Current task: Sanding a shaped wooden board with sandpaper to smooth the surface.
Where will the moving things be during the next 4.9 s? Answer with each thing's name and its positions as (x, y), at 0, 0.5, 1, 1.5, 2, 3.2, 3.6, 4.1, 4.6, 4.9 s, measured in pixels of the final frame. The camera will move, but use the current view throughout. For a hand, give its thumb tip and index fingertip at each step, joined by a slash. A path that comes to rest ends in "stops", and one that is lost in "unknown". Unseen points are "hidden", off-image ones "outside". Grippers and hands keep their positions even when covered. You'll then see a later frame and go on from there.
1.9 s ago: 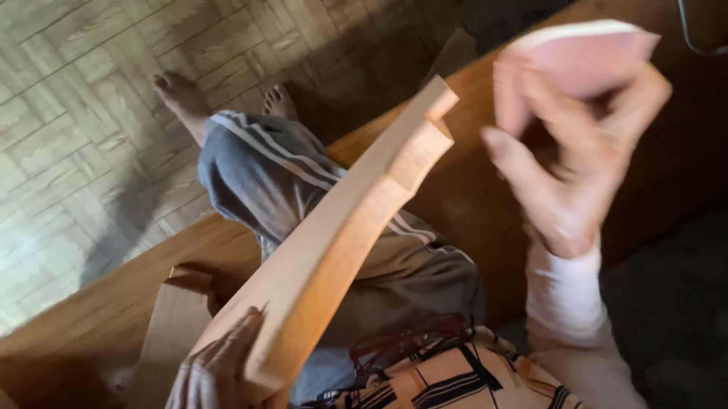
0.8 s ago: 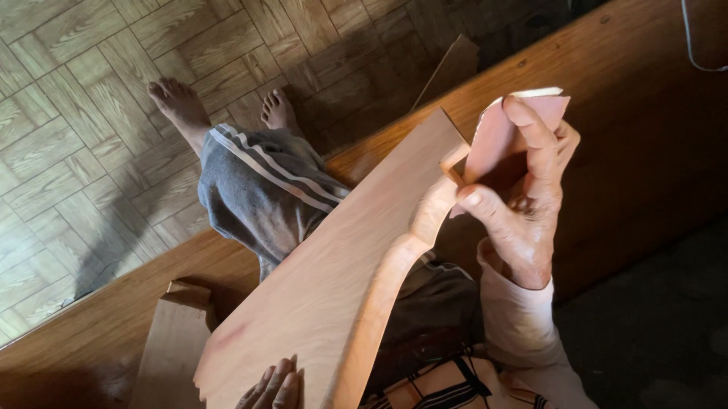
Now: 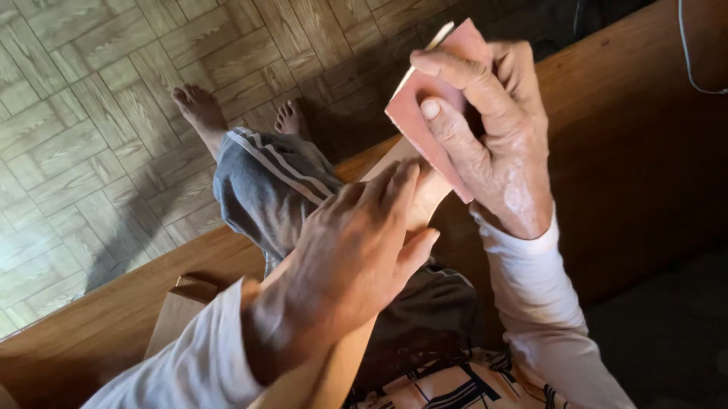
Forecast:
shaped wooden board: (324, 301) (324, 302) (289, 291) (273, 291) (281, 289) (339, 323) (338, 323) (337, 326) stops
reddish sandpaper piece: (438, 105) (426, 115) (392, 98) (385, 99) (397, 109) (500, 191) (463, 218) (472, 202) (468, 210) (463, 223)
left hand: (435, 235)/(417, 163) (409, 201)/(424, 126) (373, 167)/(378, 159) (356, 156)/(352, 173) outside/(205, 340) outside/(361, 378) outside/(366, 374) stops
right hand: (430, 105)/(424, 60) (423, 83)/(407, 36) (392, 89)/(406, 5) (386, 89)/(401, 11) (393, 94)/(404, 11) (508, 162)/(524, 138) (449, 196)/(467, 163) (473, 184)/(490, 144) (466, 178)/(483, 153) (450, 199)/(468, 169)

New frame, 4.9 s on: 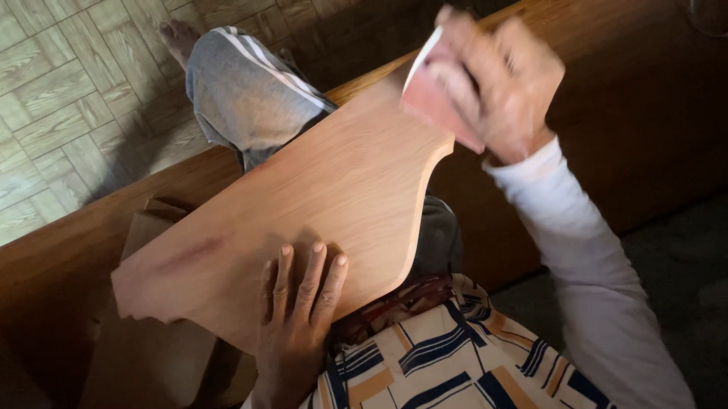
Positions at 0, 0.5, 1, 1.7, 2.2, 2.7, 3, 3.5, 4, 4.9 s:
shaped wooden board: (309, 208) (312, 207) (310, 207) (313, 206) (306, 207) (317, 204) (335, 189) (333, 190) (301, 205) (318, 201)
reddish sandpaper piece: (444, 89) (449, 71) (441, 95) (373, 190) (356, 240) (349, 246) (336, 247) (338, 242) (363, 230) (517, 74)
left hand: (329, 294)/(341, 259) (326, 297)/(341, 260) (322, 296)/(341, 260) (320, 290)/(343, 260) (335, 296)/(345, 277) (328, 302)/(335, 282) (323, 298)/(327, 277) (322, 295)/(327, 273) (351, 279)/(357, 254) (340, 283)/(357, 245)
right hand: (431, 58)/(450, 15) (446, 35)/outside (425, 64)/(443, 18) (356, 166)/(363, 144) (462, 148)/(447, 127) (506, 114)/(503, 66) (453, 130)/(470, 62) (458, 95)/(443, 95) (362, 240)/(332, 168) (485, 138)/(496, 76)

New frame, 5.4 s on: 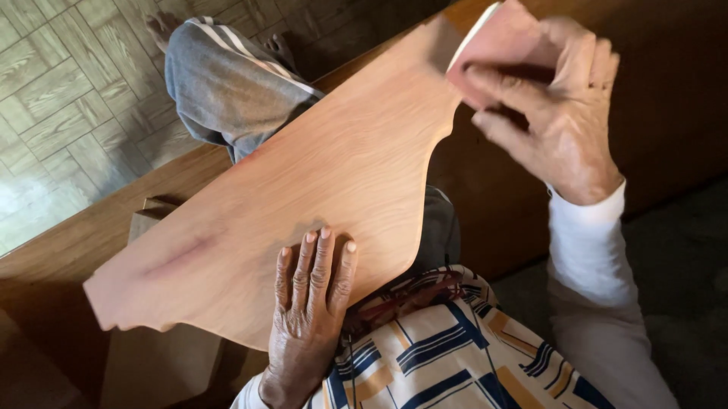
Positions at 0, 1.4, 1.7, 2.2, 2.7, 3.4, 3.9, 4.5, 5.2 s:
shaped wooden board: (309, 202) (317, 198) (313, 199) (307, 202) (297, 190) (191, 125) (193, 103) (247, 132) (221, 152)
reddish sandpaper piece: (503, 55) (486, 66) (495, 61) (570, 27) (605, 5) outside outside outside (245, 41)
left hand: (334, 286)/(349, 248) (330, 290)/(346, 250) (332, 287)/(347, 248) (285, 296)/(333, 241) (261, 284)/(302, 214) (210, 91)/(156, 14) (70, 163)/(2, 206) (124, 152)/(135, 196) (165, 268)/(133, 242)
right hand: (470, 111)/(472, 75) (469, 125)/(461, 98) (472, 123)/(468, 96) (567, 29)/outside (617, 4)/outside outside outside outside (259, 104)/(246, 13)

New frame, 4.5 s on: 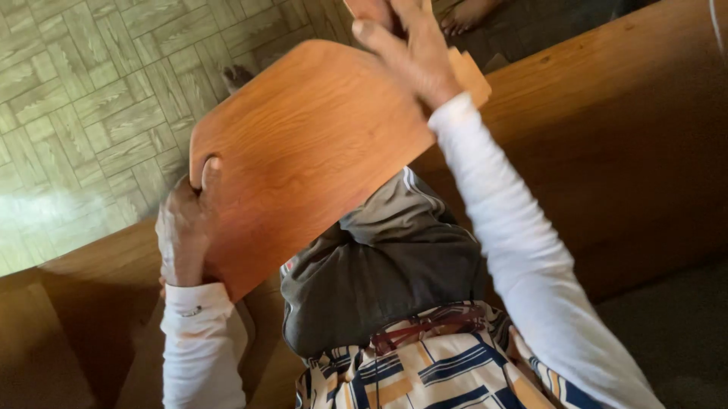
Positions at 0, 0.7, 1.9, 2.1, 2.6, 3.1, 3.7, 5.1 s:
shaped wooden board: (313, 153) (292, 167) (336, 185) (333, 185) (341, 183) (291, 159) (309, 148) (330, 211)
reddish sandpaper piece: (371, 11) (333, 84) (385, 96) (388, 114) (377, 98) (328, 48) (222, 72) (590, 30)
left hand: (216, 160)/(209, 199) (223, 263)/(201, 237) (314, 317)/(281, 275) (324, 318)/(283, 272) (341, 307)/(310, 266) (281, 297)/(269, 303) (374, 259)/(387, 232) (322, 283)/(332, 254)
right hand: (355, 34)/(363, 14) (335, 129)/(335, 65) (383, 112)/(408, 81) (384, 116)/(388, 100) (372, 100)/(376, 97) (327, 53)/(330, 60) (236, 74)/(208, 33) outside

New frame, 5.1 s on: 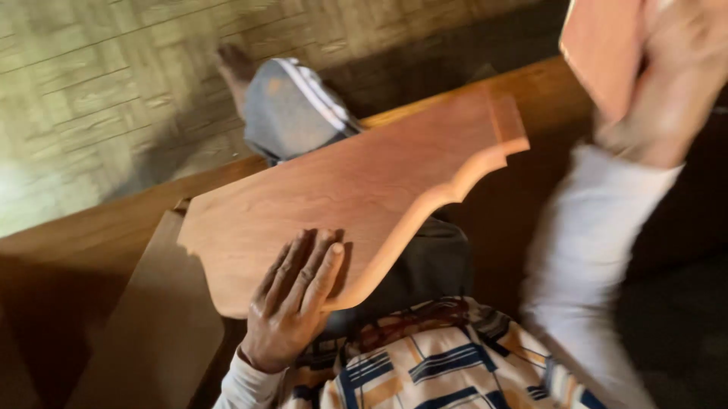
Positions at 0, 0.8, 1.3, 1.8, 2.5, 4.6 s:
shaped wooden board: (336, 204) (354, 211) (352, 193) (357, 197) stops
reddish sandpaper piece: (603, 48) (512, 115) (494, 130) (490, 85) (492, 53) hidden
left hand: (323, 279)/(336, 249) (407, 272)/(417, 230) (400, 249)/(395, 217) (397, 256)/(403, 218) (376, 256)/(397, 219) (374, 268)/(398, 221)
right hand: outside/(649, 9) (522, 114)/(519, 108) (493, 103)/(495, 120) (485, 90)/(489, 67) (463, 93)/(513, 3) unknown

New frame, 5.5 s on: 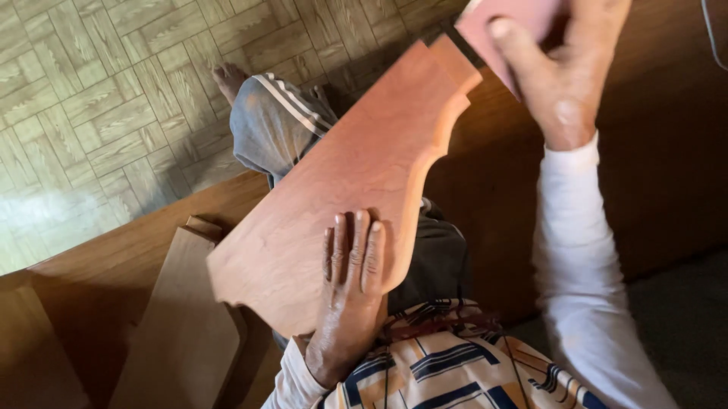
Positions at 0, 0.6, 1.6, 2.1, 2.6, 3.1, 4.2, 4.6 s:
shaped wooden board: (347, 199) (338, 194) (338, 205) (332, 204) (331, 200) (343, 190) (343, 198) (349, 194)
reddish sandpaper piece: (506, 32) (468, 89) (477, 98) (478, 104) (477, 104) (485, 101) (479, 101) (485, 94)
left hand: (364, 281)/(376, 229) (384, 275)/(375, 224) (457, 124)/(438, 32) (440, 110)/(431, 40) (460, 104)/(432, 64) (451, 194)/(457, 136) (460, 114)/(446, 55) (451, 146)/(434, 76)
right hand: (498, 26)/outside (450, 124)/(427, 88) (527, 99)/(441, 48) (527, 107)/(440, 59) (524, 102)/(431, 57) (529, 103)/(446, 65) (534, 100)/(441, 56) (529, 94)/(457, 60)

